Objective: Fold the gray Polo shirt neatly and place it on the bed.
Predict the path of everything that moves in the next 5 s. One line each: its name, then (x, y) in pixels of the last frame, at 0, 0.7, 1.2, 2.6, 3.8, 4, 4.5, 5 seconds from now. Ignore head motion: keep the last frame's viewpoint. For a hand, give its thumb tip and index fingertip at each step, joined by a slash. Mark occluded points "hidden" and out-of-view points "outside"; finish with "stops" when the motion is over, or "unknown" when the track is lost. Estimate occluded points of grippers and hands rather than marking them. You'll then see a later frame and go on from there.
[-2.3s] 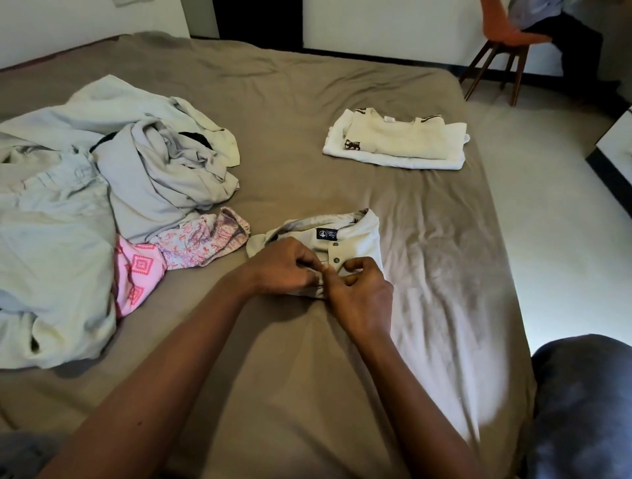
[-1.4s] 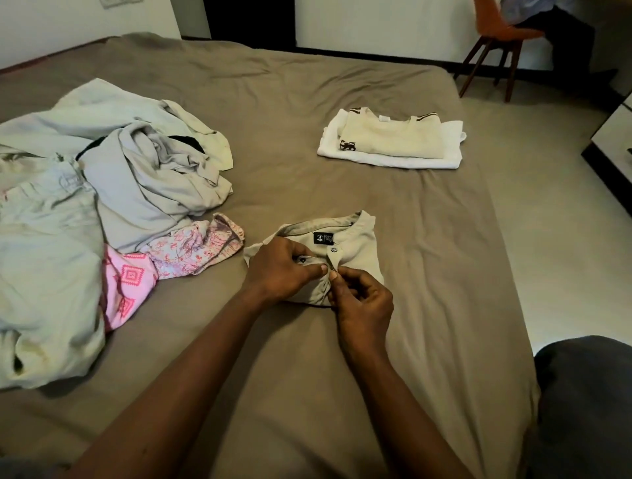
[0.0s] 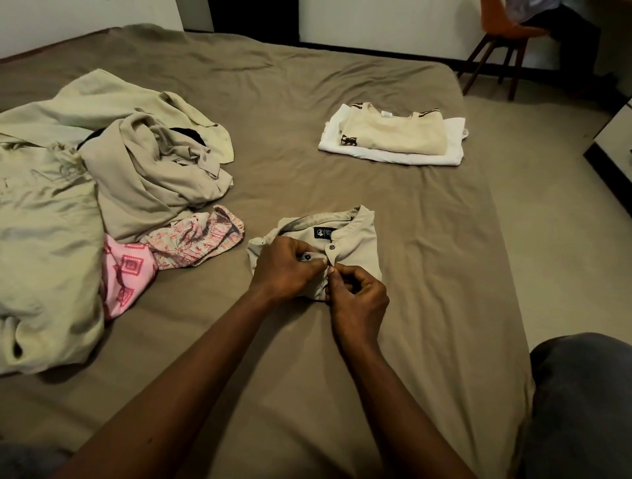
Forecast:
gray buttoned polo shirt: (326, 254) (328, 253) (320, 259) (286, 240) (279, 242) (280, 244) (283, 232) (354, 212)
left hand: (321, 259)/(322, 262) (321, 259)/(321, 261) (326, 256)/(324, 260) (311, 247)/(308, 246) (309, 246)/(312, 254) (308, 248)/(313, 255) (305, 237)/(312, 238) (270, 200)/(277, 206)
right hand: (332, 269)/(331, 269) (334, 268)/(332, 267) (332, 269)/(330, 269) (319, 246)/(332, 240) (321, 268)/(318, 265) (323, 276)/(319, 269) (327, 249)/(324, 255) (387, 212)/(384, 220)

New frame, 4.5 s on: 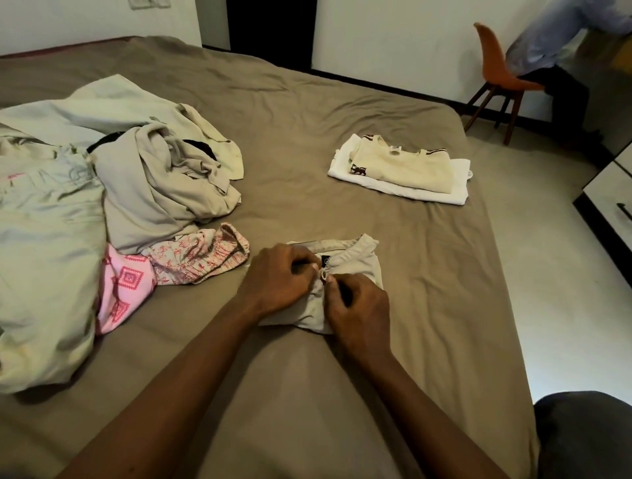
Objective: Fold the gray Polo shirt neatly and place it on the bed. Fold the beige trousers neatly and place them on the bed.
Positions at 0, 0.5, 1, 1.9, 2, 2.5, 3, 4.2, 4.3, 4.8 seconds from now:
gray buttoned polo shirt: (324, 281) (393, 264) (377, 263) (476, 196) (486, 156) (437, 139) (413, 91) stops
beige garment: (163, 185) (163, 185) (163, 185) (163, 185) (163, 185) (163, 185) (163, 185) (215, 148) (240, 120) (321, 265)
left hand: (314, 266)/(320, 267) (281, 225)/(287, 231) (286, 217)/(275, 220) (348, 196)/(340, 185) (370, 173)/(364, 159) (388, 160)/(371, 158) (252, 198)/(242, 179) (100, 143)/(115, 136) (112, 37)/(119, 53) (244, 142)/(236, 146)
right hand: (334, 280)/(330, 285) (396, 247)/(392, 255) (398, 252)/(391, 267) (410, 218)/(407, 215) (434, 189)/(435, 189) (437, 166)/(443, 173) (370, 211)/(378, 191) (262, 15)/(248, 42) outside/(322, 13) (391, 147)/(388, 153)

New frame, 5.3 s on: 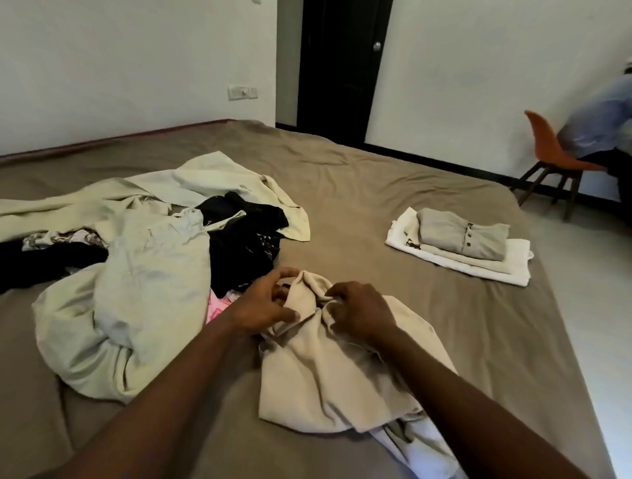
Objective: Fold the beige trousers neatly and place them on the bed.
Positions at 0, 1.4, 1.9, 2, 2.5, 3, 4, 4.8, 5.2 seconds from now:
beige garment: (341, 370) (356, 333) (460, 176) (468, 184) outside (373, 320) (359, 378) (379, 394) (378, 393)
left hand: (296, 329)/(299, 281) (319, 269)/(333, 250) outside outside unknown
right hand: (330, 307)/(326, 289) (422, 202)/(417, 199) outside unknown

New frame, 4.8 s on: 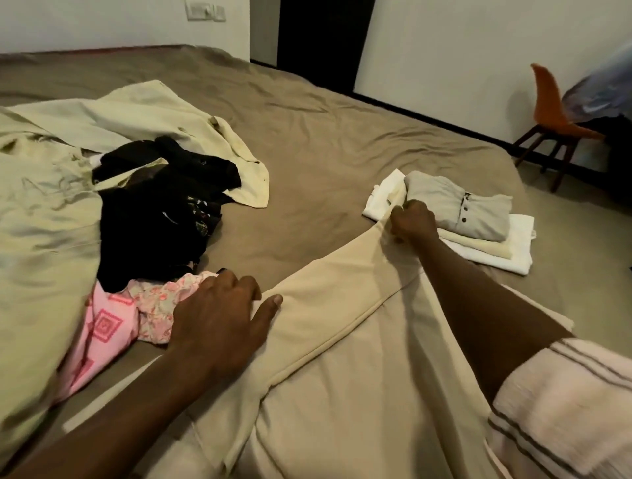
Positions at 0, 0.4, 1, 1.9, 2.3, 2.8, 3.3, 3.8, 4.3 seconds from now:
beige garment: (346, 375) (338, 360) (355, 354) (367, 363) (364, 401) (362, 412) (364, 384) (342, 391) (353, 460)
pink floral cloth: (163, 304) (163, 304) (208, 310) (179, 272) stops
left hand: (277, 294)/(257, 299) (257, 274)/(238, 302) (228, 278)/(210, 268) (127, 419)/(141, 360) (141, 391)/(128, 394) (125, 352)/(102, 364) (76, 372)/(77, 330) outside outside
right hand: (397, 208)/(398, 219) (409, 198)/(406, 200) (340, 233)/(352, 217) (237, 324)/(261, 292) outside/(167, 462) outside outside (480, 400)/(507, 402) (549, 410)/(561, 384)

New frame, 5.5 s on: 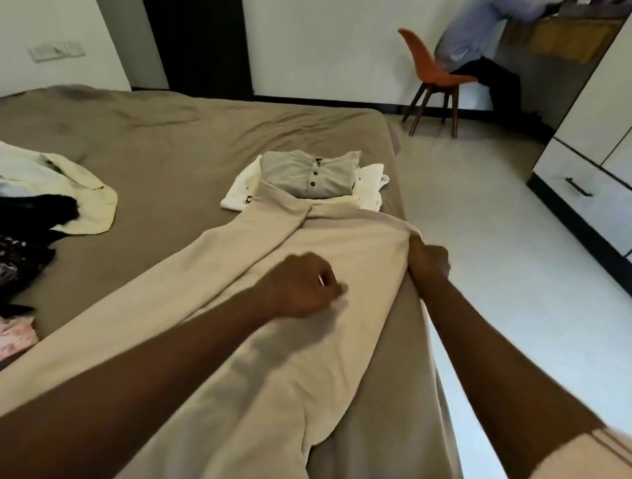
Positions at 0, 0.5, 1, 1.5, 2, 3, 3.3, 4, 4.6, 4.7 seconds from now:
beige garment: (262, 341) (293, 311) (294, 312) (217, 352) (191, 385) (205, 356) (193, 346) (201, 319) (193, 315) (190, 314)
left hand: (341, 288)/(329, 298) (267, 212)/(260, 209) (277, 186)/(265, 181) (348, 422)/(288, 415) outside/(281, 445) (199, 304)/(191, 308) (177, 316)/(165, 332) (292, 300)/(286, 293) (267, 271)/(261, 269) (263, 267)/(257, 264)
right hand: (415, 231)/(412, 257) (419, 225)/(412, 232) (408, 224)/(407, 224) (407, 243)/(411, 256) (402, 272)/(410, 260) (340, 185)/(348, 188) (271, 197)/(282, 208) (343, 203)/(343, 200) (311, 196)/(318, 170) (320, 187)/(328, 170)

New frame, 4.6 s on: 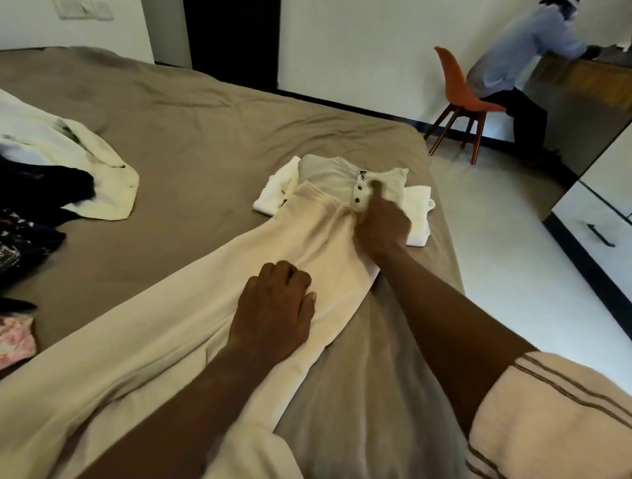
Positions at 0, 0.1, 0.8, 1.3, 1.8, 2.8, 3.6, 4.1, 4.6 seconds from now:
beige garment: (217, 331) (214, 329) (197, 352) (161, 450) (117, 478) outside outside outside outside
left hand: (311, 296)/(301, 290) (307, 290)/(298, 284) (303, 286)/(288, 258) outside outside outside outside outside outside
right hand: (359, 213)/(371, 186) (371, 206)/(381, 188) (319, 233)/(328, 205) (98, 397)/(116, 376) outside outside outside outside outside

